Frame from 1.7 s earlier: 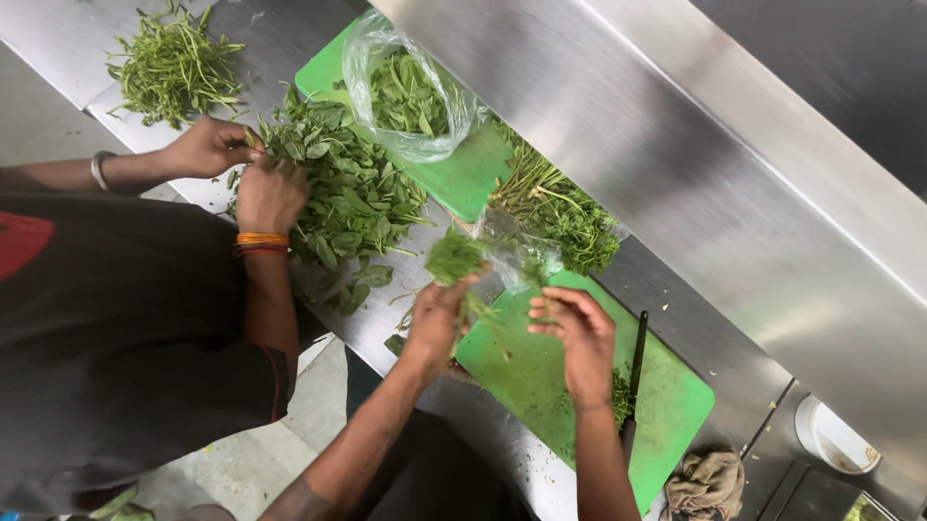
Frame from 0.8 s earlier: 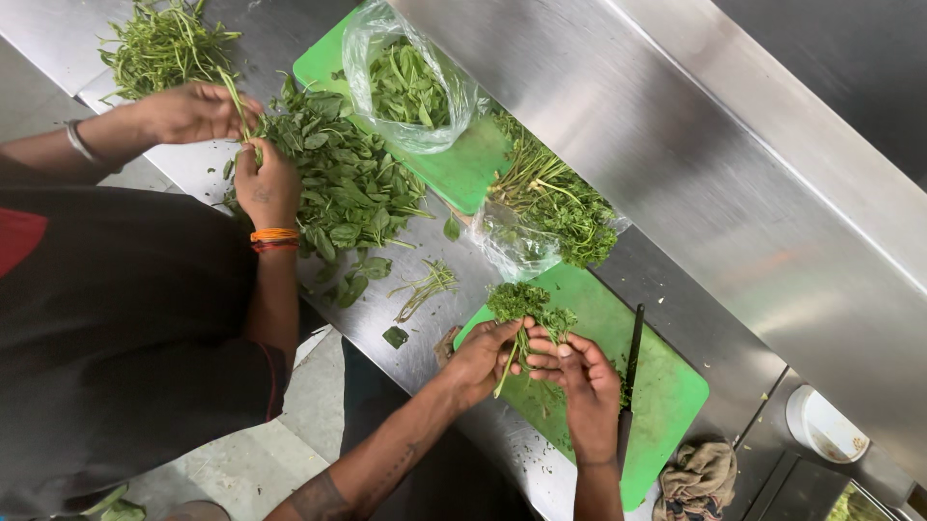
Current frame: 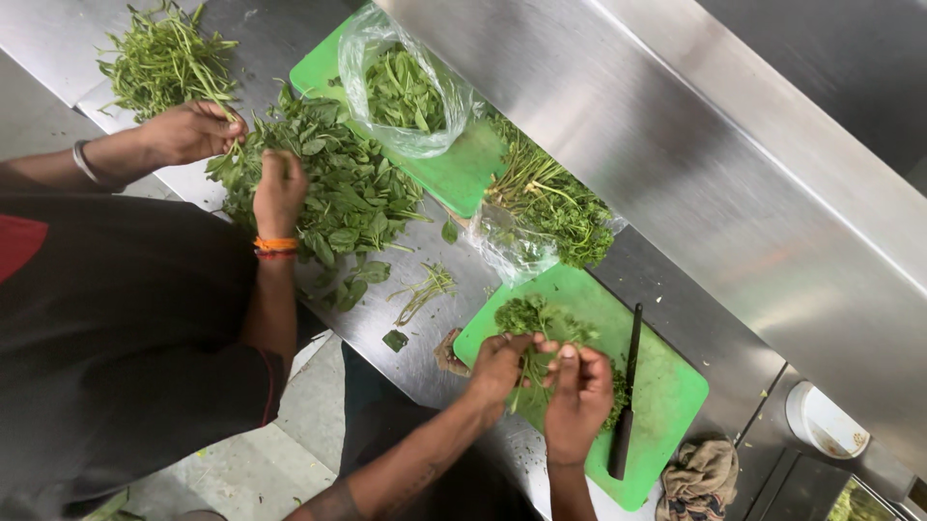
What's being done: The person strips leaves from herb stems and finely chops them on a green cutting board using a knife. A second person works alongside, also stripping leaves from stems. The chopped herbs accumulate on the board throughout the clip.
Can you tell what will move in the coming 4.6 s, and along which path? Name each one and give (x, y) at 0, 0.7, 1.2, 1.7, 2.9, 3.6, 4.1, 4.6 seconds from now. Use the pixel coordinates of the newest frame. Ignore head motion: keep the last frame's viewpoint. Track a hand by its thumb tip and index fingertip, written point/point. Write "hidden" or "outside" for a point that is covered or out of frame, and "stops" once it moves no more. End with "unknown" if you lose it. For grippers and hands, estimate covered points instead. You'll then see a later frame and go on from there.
bunch of coriander sprigs: (529, 327) (539, 329) (538, 334) (523, 334) (526, 365) (549, 398) (538, 399) (560, 425)
left hand: (526, 335)/(541, 342) (532, 341)/(535, 356) (534, 348)/(540, 360) (519, 352)/(528, 346) (503, 369)/(510, 375) (530, 409)/(529, 419) (526, 412)/(526, 424) (544, 428)/(540, 432)
right hand: (570, 352)/(566, 355) (559, 371)/(561, 369) (562, 381)/(560, 377) (617, 402)/(618, 389) (560, 429)/(569, 421) (579, 427)/(580, 419) (543, 447)/(558, 442) (553, 470)/(567, 461)

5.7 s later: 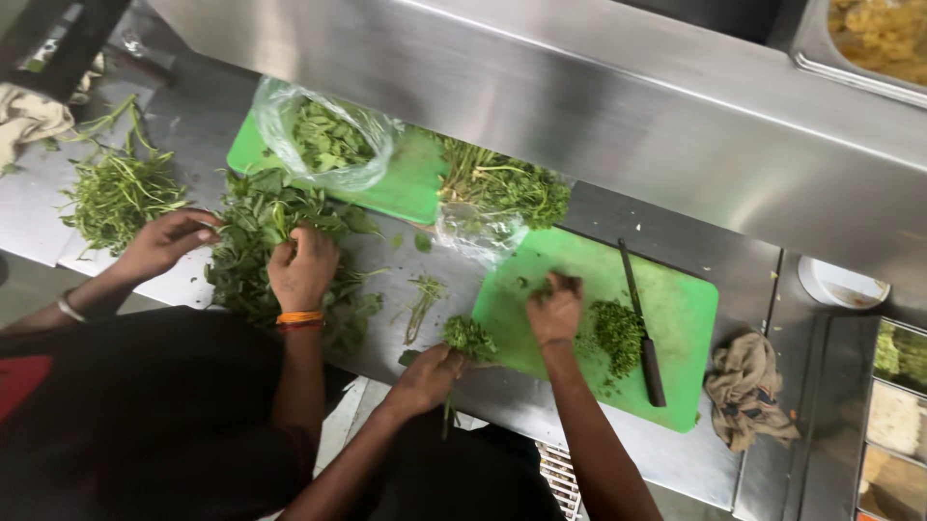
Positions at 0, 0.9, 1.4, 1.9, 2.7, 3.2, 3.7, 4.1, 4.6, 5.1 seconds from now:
bunch of coriander sprigs: (466, 342) (511, 287) (524, 308) (553, 328) (542, 336) (546, 333) (544, 344) stops
left hand: (458, 357)/(459, 367) (496, 295)/(490, 299) (508, 320)/(500, 316) (530, 330)/(524, 332) (534, 326)/(547, 293) (543, 337)/(545, 327) (527, 351)/(542, 343) (544, 338)/(563, 313) (541, 343)/(550, 331) (536, 349)/(547, 340)
right hand: (539, 282)/(544, 273) (549, 312)/(520, 289) (571, 341)/(559, 318) (556, 338)/(554, 312) (556, 346)/(555, 332) (563, 347)/(562, 333) (563, 344)/(554, 326) (560, 346)/(560, 337) (551, 347)/(559, 343) (563, 354)/(558, 346)

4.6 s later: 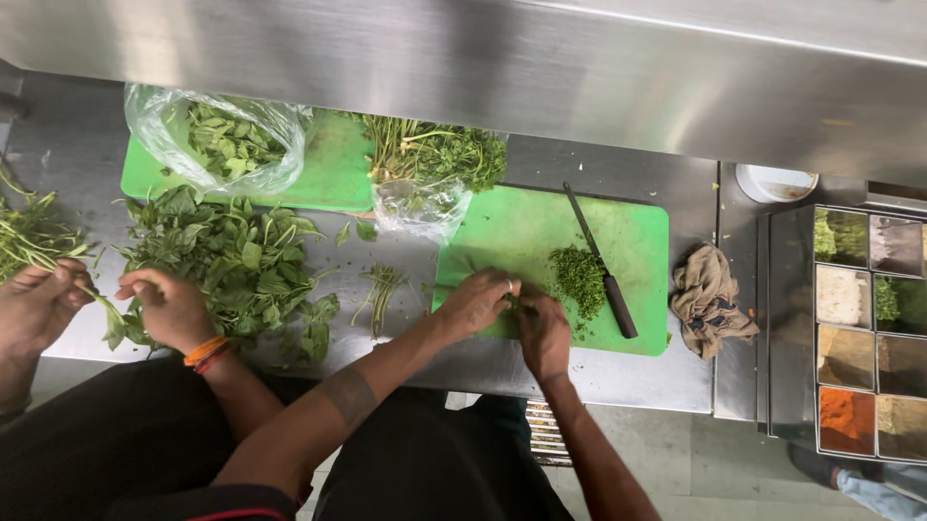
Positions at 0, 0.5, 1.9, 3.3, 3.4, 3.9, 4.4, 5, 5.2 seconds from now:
black-handled knife: (600, 260) (600, 260) (600, 260) (600, 260) (600, 260) (600, 260) (602, 260) (543, 322) (541, 319)
left hand: (509, 305)/(516, 291) (506, 312)/(515, 300) (514, 313)/(524, 295) (521, 308)/(532, 291) (524, 307)/(531, 296) (517, 306)/(528, 299) (524, 312)/(528, 306) (527, 305)/(533, 299) (527, 301)/(536, 298)
right hand: (520, 306)/(526, 301) (533, 311)/(526, 305) (525, 310)/(527, 303) (522, 312)/(527, 299) (524, 313)/(528, 302) (549, 312)/(545, 304) (623, 290)/(631, 289) (543, 365)/(548, 371) (541, 371)/(552, 374)

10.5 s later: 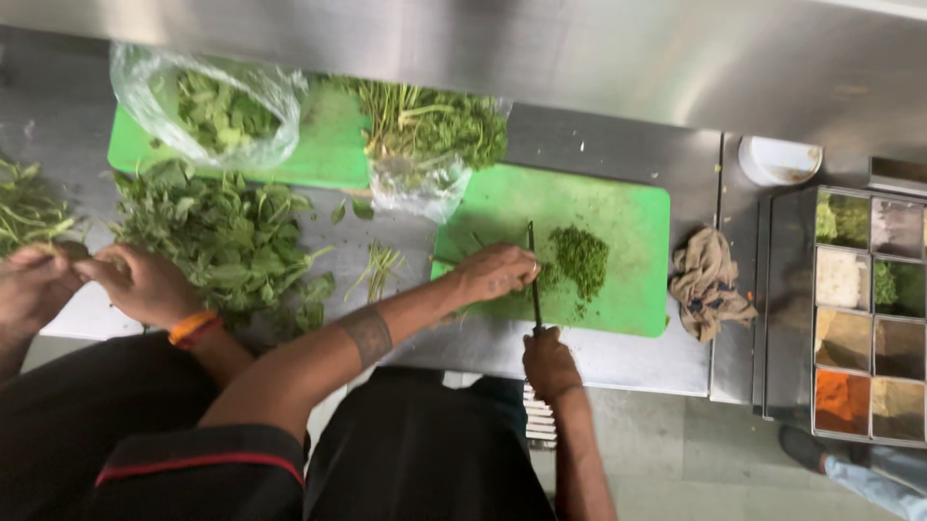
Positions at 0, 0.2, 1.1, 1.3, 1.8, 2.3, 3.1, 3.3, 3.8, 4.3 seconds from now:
black-handled knife: (536, 295) (528, 298) (531, 294) (526, 296) (545, 292) (555, 290) (552, 240) stops
left hand: (530, 278)/(524, 284) (530, 284)/(525, 282) (519, 285)/(520, 280) (521, 289)/(521, 282) (521, 284)/(523, 270) (517, 288)/(527, 270) (517, 286)/(520, 280) (518, 297)/(514, 299) (518, 289)/(520, 280) (521, 284)/(525, 279)
right hand: (521, 348)/(547, 339) (526, 347)/(553, 341) (520, 352)/(535, 343) (525, 350)/(537, 345) (531, 339)/(538, 348) (536, 329)/(542, 344) (522, 293)/(533, 291) (525, 294)/(534, 294) (521, 298)/(532, 301) (517, 296)/(530, 303)

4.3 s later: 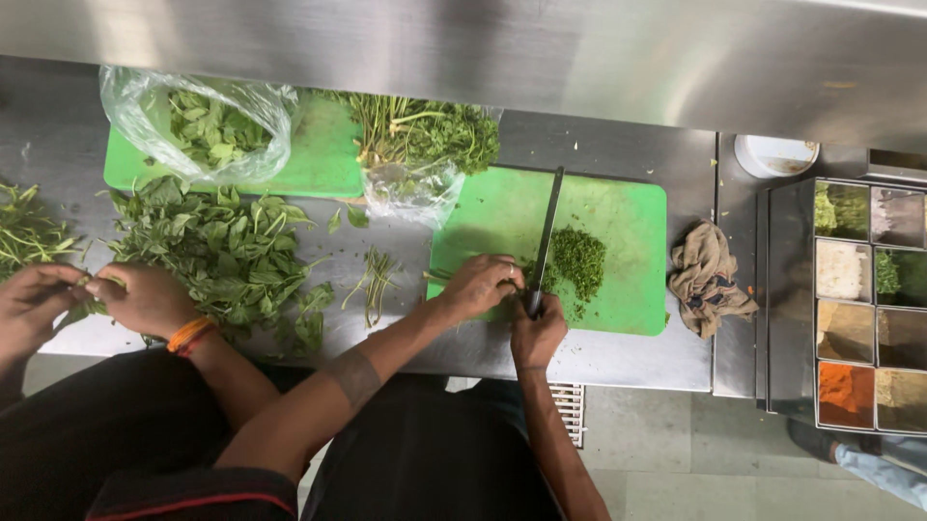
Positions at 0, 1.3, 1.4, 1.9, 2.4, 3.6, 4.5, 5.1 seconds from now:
black-handled knife: (546, 246) (532, 302) (527, 305) (531, 298) (528, 293) (528, 300) (520, 297) (518, 299)
right hand: (515, 298)/(529, 305) (527, 347)/(542, 349) (525, 348)/(543, 344) (518, 346)/(539, 341) (519, 346)/(544, 338) (518, 343)/(545, 332) (518, 345)/(540, 337) (512, 344)/(529, 339)

